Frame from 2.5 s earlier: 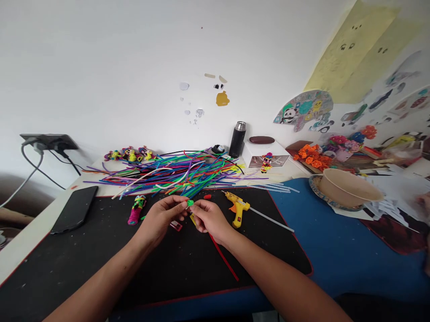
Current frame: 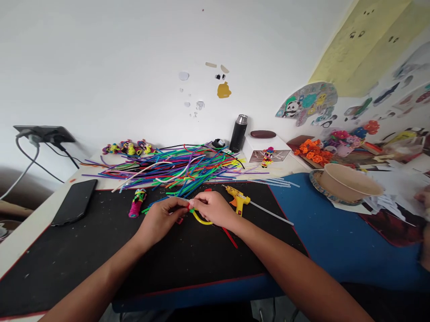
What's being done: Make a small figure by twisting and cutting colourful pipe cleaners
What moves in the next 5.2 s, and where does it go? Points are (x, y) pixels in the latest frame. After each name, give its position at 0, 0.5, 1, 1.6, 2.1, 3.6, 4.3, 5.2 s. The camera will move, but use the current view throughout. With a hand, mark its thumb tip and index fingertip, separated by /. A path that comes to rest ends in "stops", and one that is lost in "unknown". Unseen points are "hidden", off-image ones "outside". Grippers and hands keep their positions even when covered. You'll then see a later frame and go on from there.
red pipe cleaner with green coil: (191, 209) (190, 203) (193, 199) (194, 201) (196, 202) (193, 200) (193, 201) (196, 202)
left hand: (190, 210)/(192, 208) (191, 203)/(190, 201) (195, 203)/(195, 197) (193, 200)/(195, 200) (199, 204)/(198, 197) (196, 198)/(192, 196) (194, 202)/(191, 196) (197, 204)/(198, 196)
right hand: (190, 201)/(192, 211) (191, 197)/(194, 203) (194, 196)/(196, 202) (194, 197)/(196, 203) (194, 196)/(197, 203) (195, 200)/(197, 207) (195, 201)/(196, 208) (199, 199)/(196, 203)

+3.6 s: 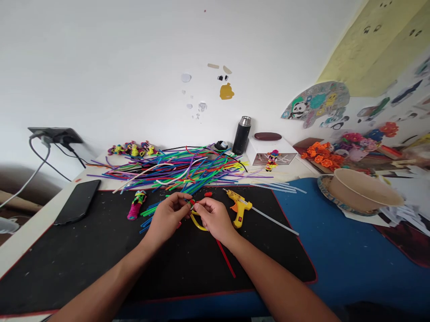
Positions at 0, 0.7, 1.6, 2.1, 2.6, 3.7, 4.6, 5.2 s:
red pipe cleaner with green coil: (192, 204) (191, 205) (194, 207) (195, 207) (194, 206) (194, 205) (197, 207) (206, 211)
left hand: (195, 203)/(191, 199) (192, 207)/(190, 200) (195, 209)/(197, 200) (199, 207)/(195, 202) (194, 207)/(191, 202) (195, 208)/(193, 199) (200, 207)/(198, 203) (197, 186)/(197, 184)
right hand: (194, 204)/(196, 211) (193, 206)/(195, 213) (197, 204)/(195, 208) (196, 204)/(198, 210) (196, 205)/(197, 210) (197, 206)/(199, 213) (196, 207)/(200, 208) (190, 183)/(195, 186)

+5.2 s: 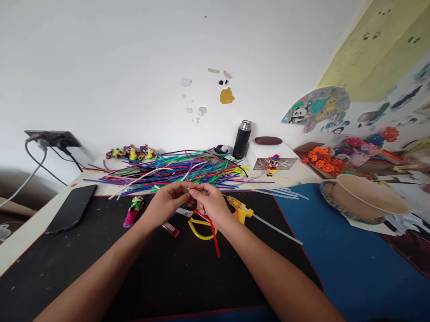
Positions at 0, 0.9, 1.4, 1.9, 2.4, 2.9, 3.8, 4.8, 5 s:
red pipe cleaner with green coil: (206, 219) (190, 196) (189, 195) (189, 198) (190, 198) (190, 197) (188, 194) stops
left hand: (196, 194)/(196, 191) (192, 197)/(193, 190) (188, 198)/(191, 191) (190, 201)/(194, 191) (191, 198)/(195, 193) (193, 198)/(197, 195) (190, 196)/(189, 191) stops
right hand: (189, 190)/(194, 192) (191, 194)/(194, 198) (190, 194)/(194, 199) (189, 196)/(191, 199) (190, 197)/(191, 199) (189, 197)/(193, 200) (190, 195)/(193, 200) (186, 198)/(192, 206) (185, 201)/(191, 207)

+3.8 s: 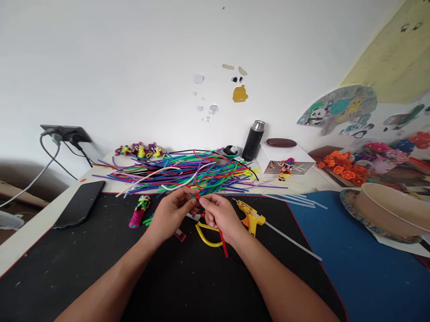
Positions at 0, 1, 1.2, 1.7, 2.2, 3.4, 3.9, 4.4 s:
left hand: (199, 199)/(198, 193) (196, 197)/(196, 193) (196, 199)/(197, 194) (193, 202)/(197, 196) (191, 203)/(196, 198) (200, 205)/(201, 196) stops
right hand: (199, 198)/(202, 203) (196, 201)/(201, 210) (195, 204)/(200, 211) (193, 207)/(194, 211) (193, 207)/(196, 207) (198, 202)/(202, 205) stops

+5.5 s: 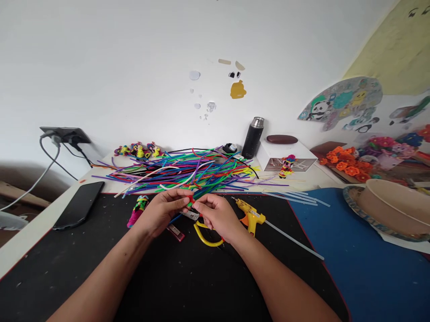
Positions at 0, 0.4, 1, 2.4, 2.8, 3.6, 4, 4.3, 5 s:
red pipe cleaner with green coil: (191, 204) (192, 204) (192, 205) (192, 194) (193, 194) (195, 203) (201, 206) stops
left hand: (191, 200)/(192, 195) (191, 202)/(192, 196) (191, 203)/(191, 197) (194, 198)/(189, 195) (191, 197)/(188, 196) (191, 202)/(194, 204) (195, 204)/(197, 205) (195, 204)/(196, 206) (199, 207)/(193, 205)
right hand: (193, 203)/(196, 208) (194, 202)/(199, 207) (194, 202)/(199, 207) (194, 200)/(193, 207) (194, 204)/(191, 207) (196, 208)/(194, 214) (201, 203)/(198, 207) (201, 201)/(198, 204) (200, 197)/(199, 205)

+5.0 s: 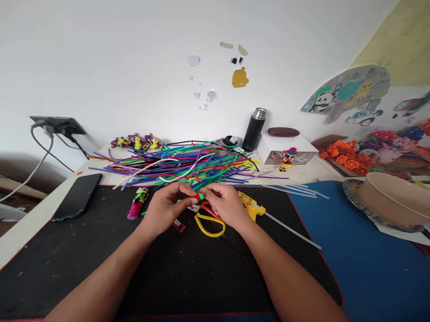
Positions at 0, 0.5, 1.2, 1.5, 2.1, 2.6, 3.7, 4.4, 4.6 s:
red pipe cleaner with green coil: (201, 197) (194, 189) (197, 197) (201, 200) (203, 203) (203, 197) stops
left hand: (200, 198)/(193, 197) (192, 190)/(187, 188) (193, 197)/(195, 198) (196, 200)/(195, 202) (201, 204)/(199, 203) (197, 198)/(199, 201) (203, 199)/(201, 199) (203, 199)/(199, 197) (203, 199)/(199, 195)
right hand: (201, 189)/(200, 197) (198, 195)/(199, 207) (199, 198)/(203, 208) (201, 196)/(205, 206) (201, 192)/(204, 203) (202, 189)/(206, 200) stops

